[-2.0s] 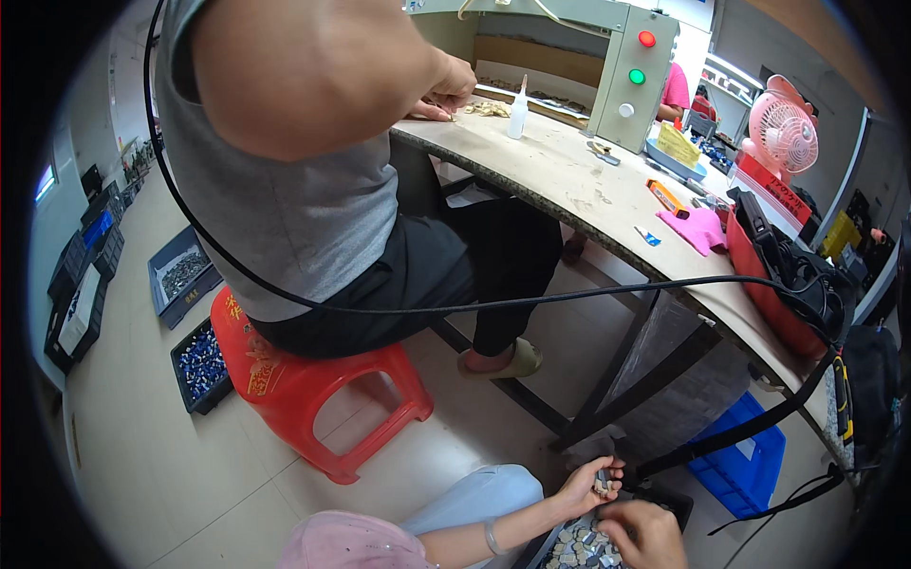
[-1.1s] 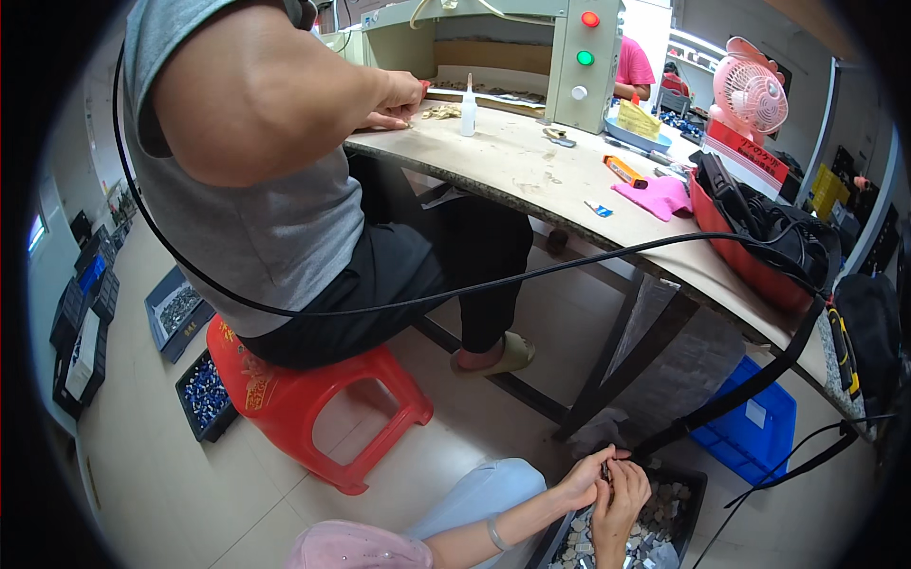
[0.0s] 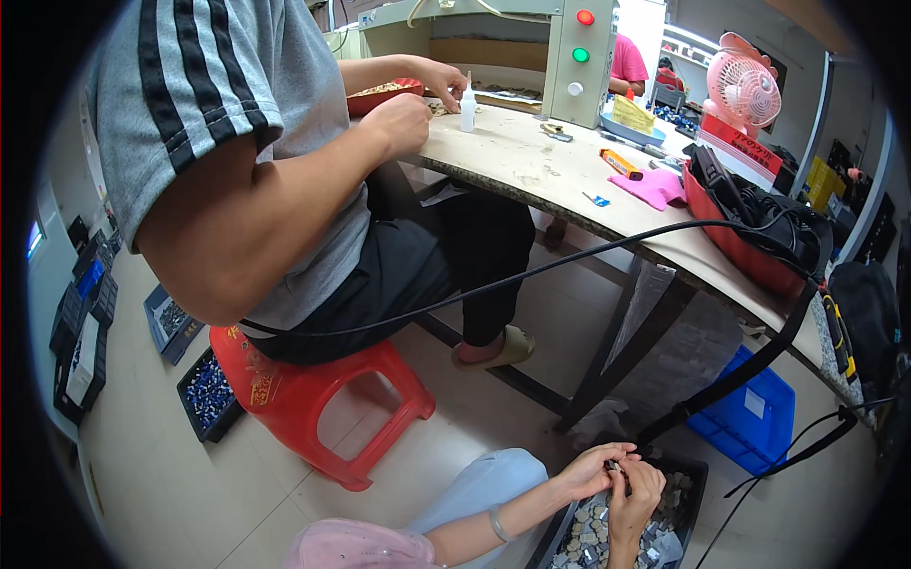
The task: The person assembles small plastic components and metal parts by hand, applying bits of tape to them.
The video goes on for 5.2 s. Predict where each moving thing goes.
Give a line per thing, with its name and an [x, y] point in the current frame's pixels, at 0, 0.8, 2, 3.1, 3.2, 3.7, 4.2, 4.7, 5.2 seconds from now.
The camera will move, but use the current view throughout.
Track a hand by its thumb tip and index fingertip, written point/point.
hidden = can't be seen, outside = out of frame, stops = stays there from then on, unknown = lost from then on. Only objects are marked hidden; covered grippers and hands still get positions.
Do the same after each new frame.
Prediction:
right hand: [618, 475]/[626, 464] [635, 466]/[639, 461] [649, 465]/[651, 459] [647, 466]/[651, 458] stops

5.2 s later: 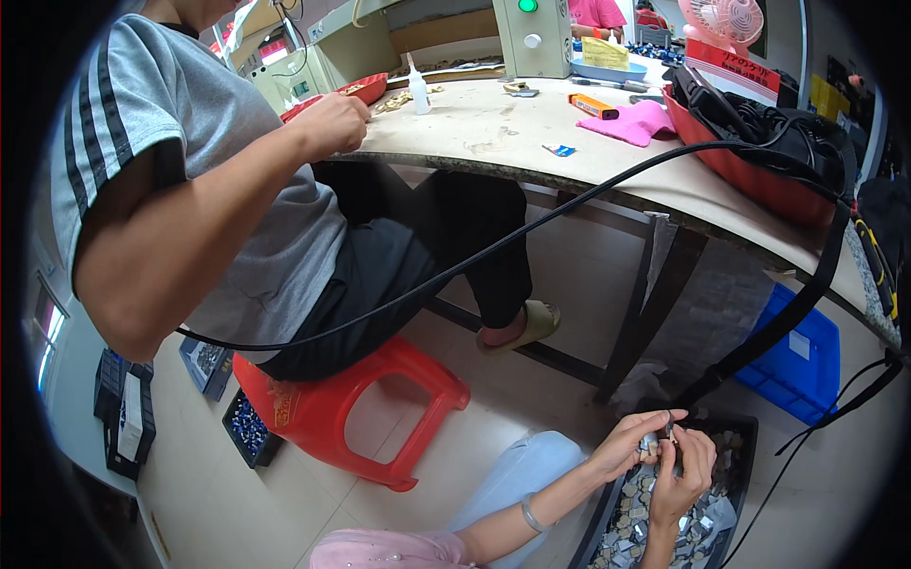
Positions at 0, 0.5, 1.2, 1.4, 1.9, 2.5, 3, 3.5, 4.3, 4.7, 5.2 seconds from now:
bunch of small grey metal and beige plastic parts: [651, 445] [651, 444] [652, 442] [654, 443] [653, 441] [652, 437] [672, 443] [680, 446] [676, 447] [682, 452] [674, 455]
small beige plastic piece: [670, 432] [672, 430] [673, 428] [675, 429] [674, 428] [672, 427] [684, 458] [691, 459] [692, 457] [683, 458] [677, 465]
right hand: [672, 445]/[681, 433] [673, 442]/[682, 430] [674, 442]/[683, 429] [674, 443]/[684, 430] [674, 441]/[683, 429] [673, 441]/[686, 423] [674, 467]/[691, 462] [687, 468]/[701, 465] [690, 466]/[697, 463] [691, 468]/[680, 467] [692, 469]/[673, 475]

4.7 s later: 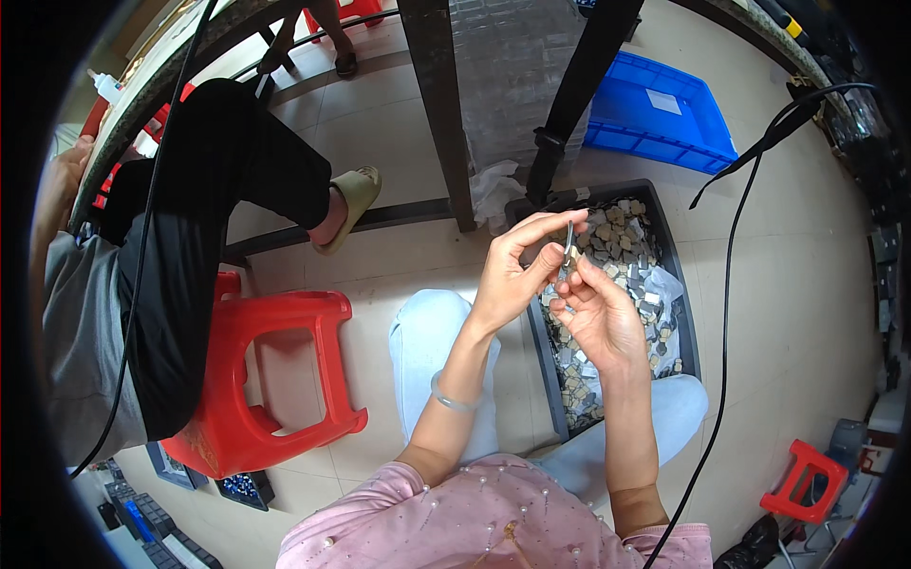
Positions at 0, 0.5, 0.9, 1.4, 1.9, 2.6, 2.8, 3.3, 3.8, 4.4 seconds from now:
bunch of small grey metal and beige plastic parts: [567, 250] [558, 258] [531, 244] [540, 249] [540, 242] [522, 248] [516, 262] hidden hidden hidden
small beige plastic piece: [574, 255] [569, 268] [543, 248] [556, 257] [573, 255] hidden hidden hidden hidden hidden
left hand: [568, 242]/[579, 217] [552, 241]/[561, 256] [514, 219]/[533, 221] [527, 224]/[544, 229] [522, 216]/[540, 221] [513, 221]/[525, 208] [519, 224]/[526, 216] unknown
right hand: [591, 263]/[578, 267] [591, 265]/[571, 281] [573, 268]/[578, 259] [569, 261]/[572, 252] [587, 258]/[586, 254] [551, 277]/[553, 266] [600, 292]/[601, 281] [606, 339]/[602, 331] [618, 349]/[614, 345] [614, 339]/[613, 333]

